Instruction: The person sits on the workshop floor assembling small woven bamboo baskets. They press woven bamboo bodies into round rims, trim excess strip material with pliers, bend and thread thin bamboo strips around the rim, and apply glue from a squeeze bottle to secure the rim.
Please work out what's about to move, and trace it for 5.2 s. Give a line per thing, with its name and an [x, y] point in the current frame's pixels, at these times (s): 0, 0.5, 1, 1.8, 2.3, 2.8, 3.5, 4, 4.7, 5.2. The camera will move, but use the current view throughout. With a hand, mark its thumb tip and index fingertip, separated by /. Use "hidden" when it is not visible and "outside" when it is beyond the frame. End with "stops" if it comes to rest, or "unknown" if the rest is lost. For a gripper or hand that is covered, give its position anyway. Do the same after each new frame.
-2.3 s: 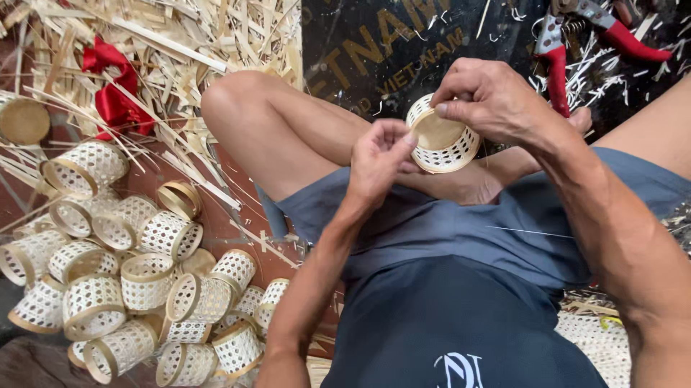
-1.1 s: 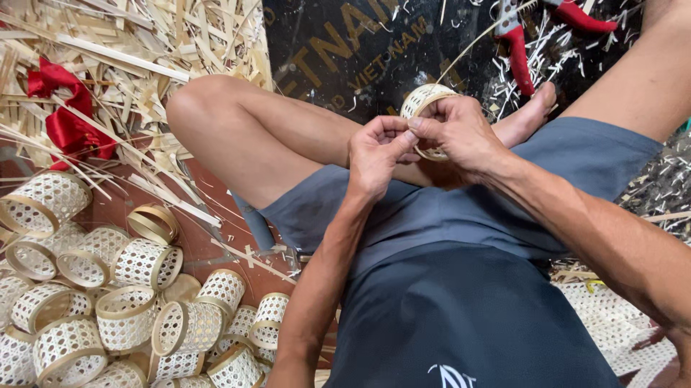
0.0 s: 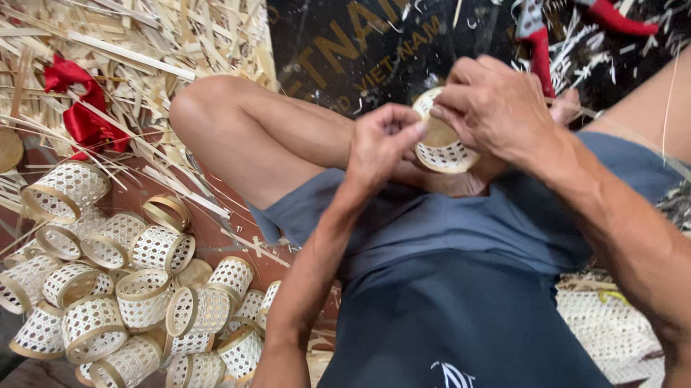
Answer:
small woven bamboo basket: [444, 133] [451, 121] [458, 120] [449, 123] [454, 124] [458, 124] [436, 118] [443, 128] [437, 120] [438, 134]
thin bamboo strip: [578, 111] [550, 34] [644, 67] hidden hidden [481, 83] [630, 120] [599, 161] [465, 67] [586, 113]
left hand: [421, 128]/[420, 124] [430, 114]/[426, 112] [431, 109]/[430, 101] [432, 95]/[432, 90] [426, 118]/[427, 113] [441, 104]/[443, 92] [412, 109]/[410, 97] [421, 114]/[417, 106] [409, 117]/[403, 113] [410, 132]/[411, 116]
right hand: [439, 115]/[447, 106] [449, 130]/[450, 117] [465, 84]/[488, 69] [444, 93]/[453, 84] [449, 96]/[452, 87] [474, 91]/[473, 90] [438, 85]/[440, 81] [443, 97]/[447, 93] [451, 52]/[449, 45] [439, 109]/[445, 99]

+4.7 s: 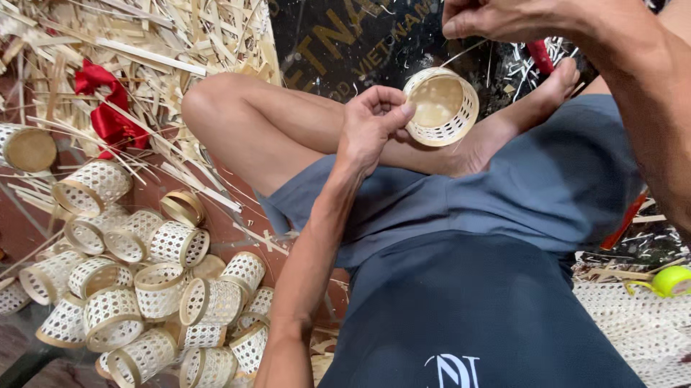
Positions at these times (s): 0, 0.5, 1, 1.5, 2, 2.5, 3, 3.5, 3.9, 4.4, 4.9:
small woven bamboo basket: [439, 107] [439, 119] [437, 112] [439, 107] [442, 108] [440, 109] [443, 108] [439, 122] [432, 186] [432, 183] [437, 184]
thin bamboo strip: [464, 52] [589, 84] [494, 47] [470, 41] [455, 35] [457, 31] [440, 36] [424, 41] [494, 88] [564, 123] [575, 123]
left hand: [411, 105]/[406, 102] [412, 118]/[413, 104] [416, 113]/[414, 106] [417, 118]/[416, 111] [416, 122]/[415, 113] [412, 124]/[412, 113] [412, 121]/[411, 111] [400, 122]/[406, 106] [404, 168]/[408, 163] [413, 168]/[417, 163] [413, 162]/[417, 161]
right hand: [449, 37]/[447, 32] [439, 92]/[445, 83] [428, 107]/[431, 92] [420, 105]/[418, 105] [419, 103]/[420, 101] [411, 111]/[413, 115] [405, 107]/[408, 111] [479, 116]/[482, 99] [463, 168]/[468, 155] [441, 148]/[440, 136] [442, 149]/[453, 144]

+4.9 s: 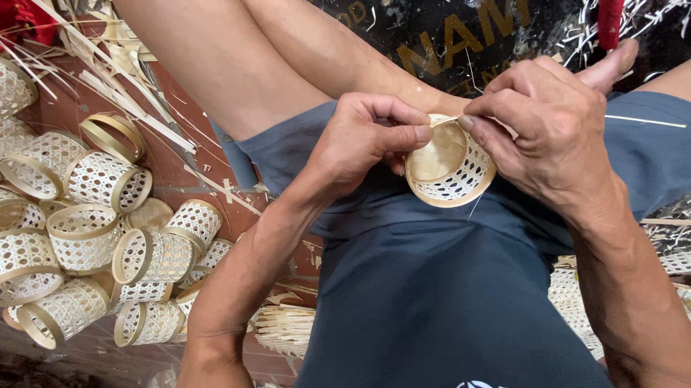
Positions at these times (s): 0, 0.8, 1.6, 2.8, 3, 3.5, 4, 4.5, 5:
small woven bamboo basket: [449, 162] [446, 164] [441, 167] [441, 181] [439, 180] [440, 177] [445, 178] [430, 143] [424, 138]
thin bamboo strip: [626, 120] [634, 161] hidden hidden hidden outside stops
left hand: [427, 131]/[430, 130] [430, 131]/[431, 132] [424, 153]/[425, 147] [433, 213]/[432, 200] [434, 214]/[430, 200] [430, 229]/[425, 216] [413, 186]/[413, 171] [390, 116]/[397, 101] [392, 106]/[408, 89]
right hand: [464, 120]/[479, 117] [464, 122]/[490, 132] [504, 109]/[487, 78] [464, 212]/[452, 191] [461, 214]/[455, 198] [449, 230]/[453, 216] [470, 183]/[475, 154] [472, 123]/[468, 96] [438, 107]/[421, 76]

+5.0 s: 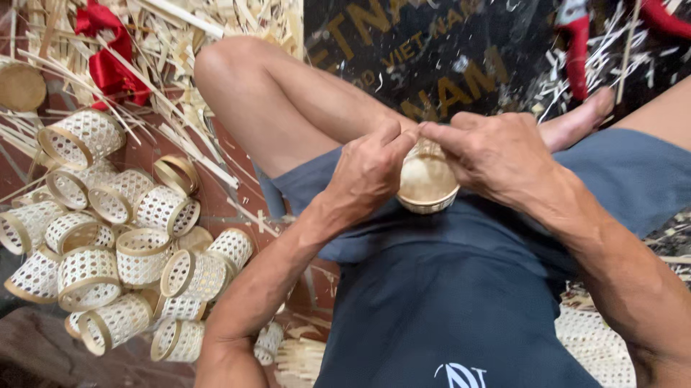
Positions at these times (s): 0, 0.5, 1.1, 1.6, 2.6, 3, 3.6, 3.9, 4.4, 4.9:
small woven bamboo basket: [428, 178] [459, 61] [462, 121] [469, 122] [457, 113] [456, 111] [538, 174] [595, 198] [636, 197] [590, 201]
left hand: [400, 152]/[412, 138] [439, 70]/[436, 47] [452, 169]/[457, 159] [453, 166]/[454, 164] [419, 112]/[424, 95] [418, 117]/[423, 97] [504, 238]/[543, 109] [599, 196]/[650, 120] [657, 206]/outside [617, 200]/[668, 134]
right hand: [439, 152]/[423, 128] [491, 51]/[496, 30] [475, 171]/[481, 159] [484, 171]/[483, 157] [495, 119]/[500, 112] [490, 119]/[502, 113] [641, 166]/[637, 147] outside unknown

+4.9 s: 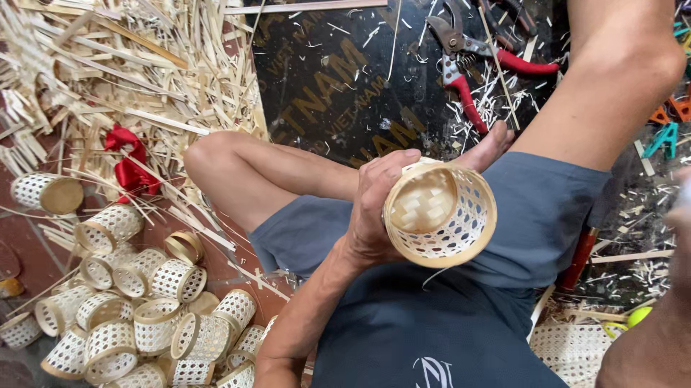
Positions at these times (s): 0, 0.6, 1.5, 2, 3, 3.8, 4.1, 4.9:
small woven bamboo basket: [438, 212] [424, 219] [419, 222] [421, 224] [405, 207] [397, 201] [374, 184] [370, 189]
glue squeeze bottle with red cap: hidden [595, 225] [614, 253] [613, 251] [631, 193] [637, 197] [628, 236] [607, 235]
left hand: [474, 208]/[444, 162] [454, 220]/[383, 179] [457, 228]/[370, 192] [456, 231]/[376, 194] [445, 216]/[351, 167] [442, 223]/[340, 166] [434, 204]/[342, 153] [434, 201]/[310, 163]

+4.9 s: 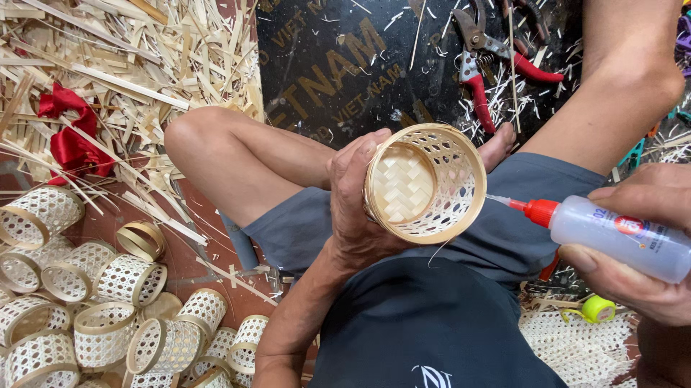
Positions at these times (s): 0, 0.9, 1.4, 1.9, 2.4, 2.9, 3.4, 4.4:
small woven bamboo basket: [424, 183] [448, 158] [465, 156] [466, 158] [461, 166] [472, 183] [479, 196] [452, 189]
glue squeeze bottle with red cap: [613, 235] [622, 246] [596, 244] [584, 239] [580, 235] [609, 224] [600, 219] [618, 223]
left hand: [475, 198]/[380, 151] [472, 217]/[401, 120] [478, 214]/[415, 117] [482, 220]/[419, 118] [480, 224]/[420, 128] [478, 219]/[432, 134] [482, 231]/[445, 147] [487, 188]/[418, 140]
right hand: [562, 245]/[586, 207] [572, 258]/[609, 205] [548, 253]/[593, 196] [542, 250]/[575, 192] [544, 250]/[558, 209] [565, 235]/[598, 191] [545, 229]/[592, 173] [568, 241]/[598, 201]

